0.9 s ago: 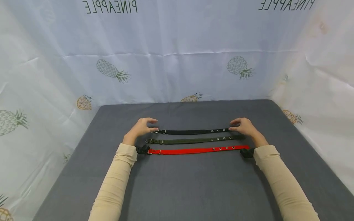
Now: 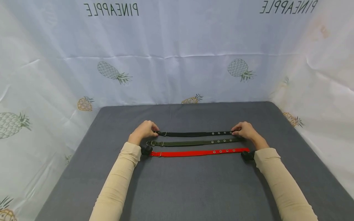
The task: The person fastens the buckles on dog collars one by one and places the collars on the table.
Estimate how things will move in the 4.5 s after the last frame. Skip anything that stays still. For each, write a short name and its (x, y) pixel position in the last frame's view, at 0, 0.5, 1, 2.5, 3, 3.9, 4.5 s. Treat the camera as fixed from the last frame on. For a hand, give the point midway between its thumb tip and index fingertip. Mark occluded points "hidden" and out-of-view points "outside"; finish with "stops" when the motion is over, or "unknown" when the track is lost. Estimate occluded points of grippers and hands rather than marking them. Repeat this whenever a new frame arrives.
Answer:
black dog collar: (195, 134) (195, 132) (193, 128) (195, 108) (194, 119) (196, 134) (197, 142)
left hand: (157, 134) (156, 131) (152, 127) (147, 115) (160, 113) (172, 115) (176, 113)
right hand: (234, 133) (234, 132) (233, 129) (238, 110) (224, 108) (204, 115) (200, 113)

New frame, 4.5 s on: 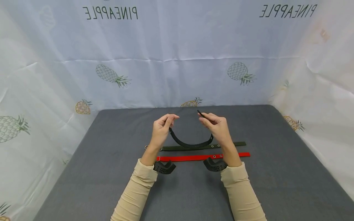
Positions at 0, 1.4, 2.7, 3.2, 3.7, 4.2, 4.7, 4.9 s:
left hand: (176, 117) (182, 120) (185, 120) (187, 122) (189, 125) (187, 124) stops
right hand: (200, 117) (201, 116) (196, 122) (194, 123) (191, 123) (189, 123) stops

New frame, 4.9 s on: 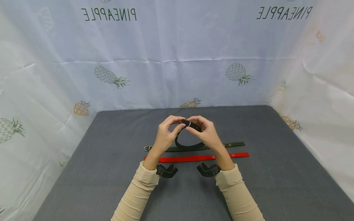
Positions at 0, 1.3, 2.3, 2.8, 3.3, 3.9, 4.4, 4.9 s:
left hand: (185, 124) (182, 121) (172, 116) (175, 117) (184, 125) stops
right hand: (187, 125) (187, 127) (187, 126) (189, 126) (193, 121) (193, 119) (192, 122) (193, 124)

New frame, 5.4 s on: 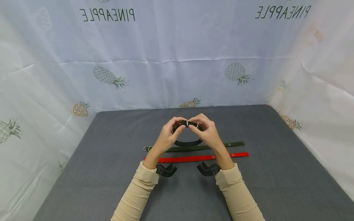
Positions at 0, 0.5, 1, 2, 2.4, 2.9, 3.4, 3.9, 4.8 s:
left hand: (186, 125) (185, 123) (182, 122) (175, 118) (182, 123) (185, 127) stops

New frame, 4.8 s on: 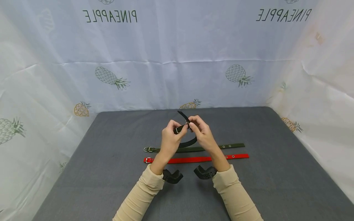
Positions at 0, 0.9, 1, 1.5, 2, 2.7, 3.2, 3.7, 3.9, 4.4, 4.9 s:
right hand: (188, 123) (189, 124) (189, 123) (189, 125) (195, 121) (198, 118) (196, 124) (194, 127) stops

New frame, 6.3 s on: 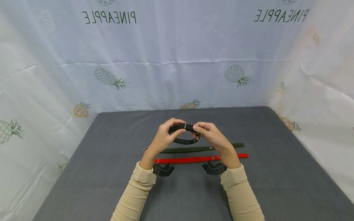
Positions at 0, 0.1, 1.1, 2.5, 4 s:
black dog collar: (183, 141) (183, 140) (181, 140) (188, 130) (210, 122)
left hand: (186, 129) (186, 129) (180, 123) (170, 122) (168, 128)
right hand: (193, 131) (193, 132) (195, 130) (199, 126) (216, 128)

